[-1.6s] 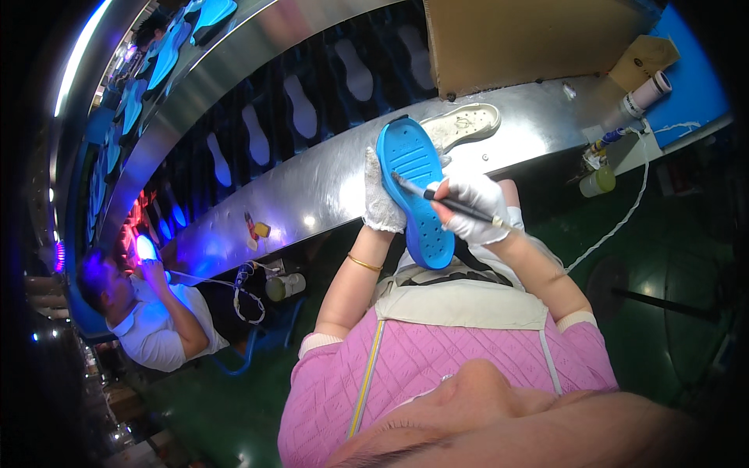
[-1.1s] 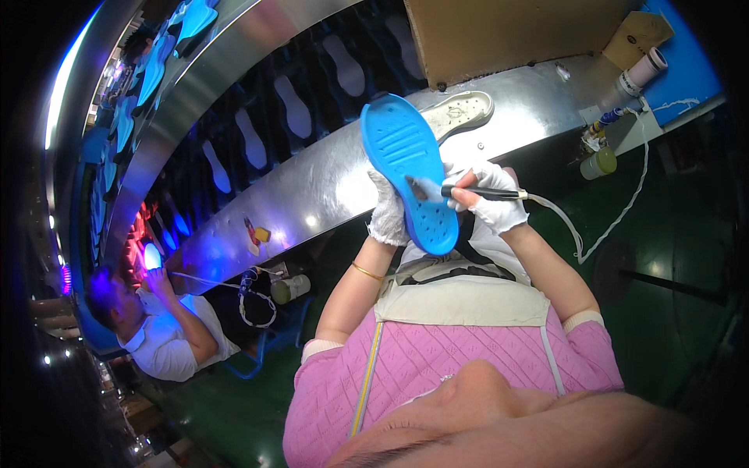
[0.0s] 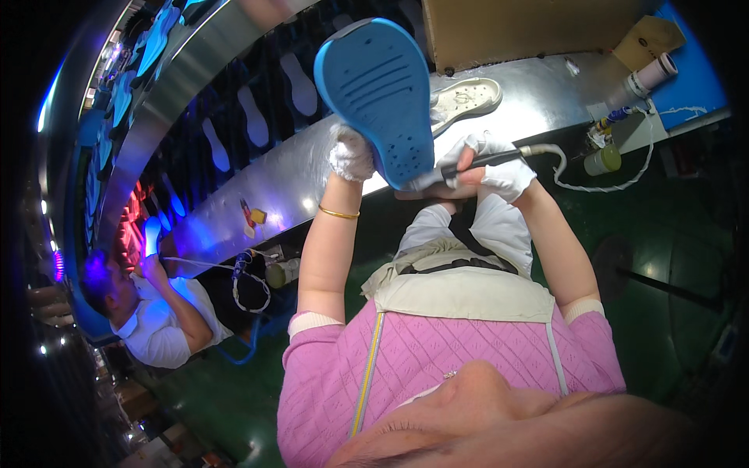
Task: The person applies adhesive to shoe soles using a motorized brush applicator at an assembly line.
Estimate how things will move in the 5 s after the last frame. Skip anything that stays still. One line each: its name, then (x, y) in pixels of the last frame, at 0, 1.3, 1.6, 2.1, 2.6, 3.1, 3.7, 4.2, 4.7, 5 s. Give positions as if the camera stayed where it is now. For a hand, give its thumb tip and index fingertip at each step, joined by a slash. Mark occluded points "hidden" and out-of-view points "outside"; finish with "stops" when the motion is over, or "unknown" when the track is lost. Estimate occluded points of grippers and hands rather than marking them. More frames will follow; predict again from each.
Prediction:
blue shoe sole: (383, 108) (371, 84) (380, 142) (423, 160) (400, 136) (403, 104) (379, 92) (386, 89) (436, 113) (439, 127)
black glue brush applicator with hose: (468, 165) (476, 133) (480, 140) (473, 156) (454, 197) (460, 190) (451, 184) (457, 195) (455, 167) (474, 156)
left hand: (329, 136)/(405, 83) (331, 73)/(368, 73) (349, 116)/(391, 112) (383, 129)/(423, 118) (350, 115)/(399, 101) (347, 133)/(415, 102) (330, 126)/(385, 91) (326, 105)/(393, 79) (393, 85)/(425, 100) (408, 92)/(435, 107)
right hand: (454, 178)/(454, 168) (463, 151)/(466, 141) (462, 142)/(471, 128) (447, 158)/(453, 145) (437, 196)/(436, 183) (448, 185)/(452, 177) (436, 190)/(436, 185) (444, 206)/(445, 196) (444, 187)/(440, 177) (461, 177)/(459, 167)

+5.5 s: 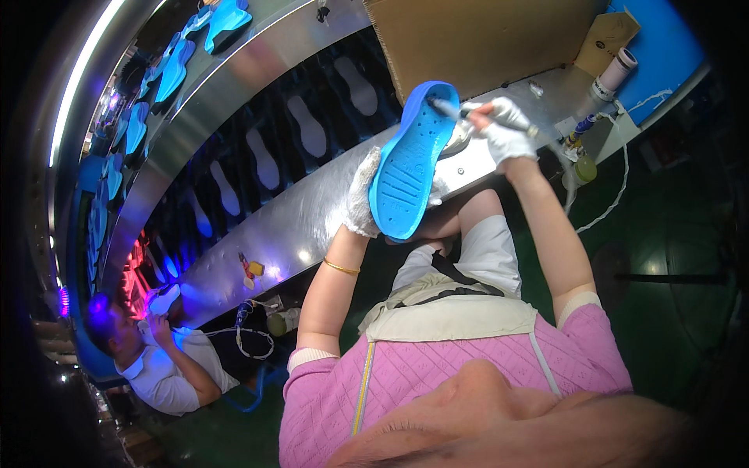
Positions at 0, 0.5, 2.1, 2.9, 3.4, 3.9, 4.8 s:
blue shoe sole: (412, 159) (397, 150) hidden hidden hidden hidden hidden
blue shoe sole: hidden hidden (204, 152) (406, 218) (383, 225) (397, 226) (299, 182)
black glue brush applicator with hose: (477, 118) (465, 164) (459, 162) (415, 174) (414, 200) (442, 218) (412, 203)
left hand: (372, 147)/(415, 147) (363, 158)/(395, 150) (91, 199)/(108, 165) (346, 185)/(389, 161) (322, 190)/(372, 167) (357, 212)/(399, 194) (262, 215)/(312, 144)
right hand: (468, 119)/(475, 114) (454, 173)/(454, 168) (443, 169)/(453, 160) (400, 179)/(404, 171) (397, 212)/(400, 202) (432, 223)/(436, 213) (402, 218)/(404, 208)

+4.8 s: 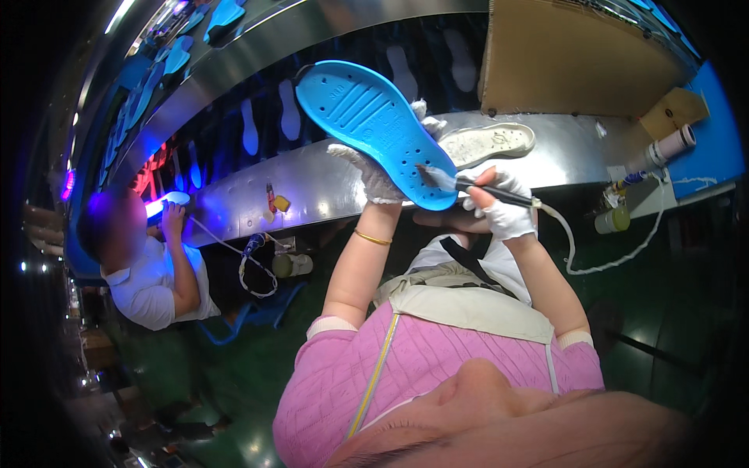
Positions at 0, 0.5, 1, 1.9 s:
blue shoe sole: (380, 131) (432, 124) (449, 142) (406, 154)
black glue brush applicator with hose: (480, 188) (481, 196) (485, 191) (505, 166)
left hand: (332, 151)/(404, 100) (378, 137)/(439, 105) (456, 103)/(459, 117) (376, 116)/(422, 126)
right hand: (466, 198)/(470, 190) (468, 206)/(467, 198) (466, 198)/(465, 194) (491, 167)/(500, 160)

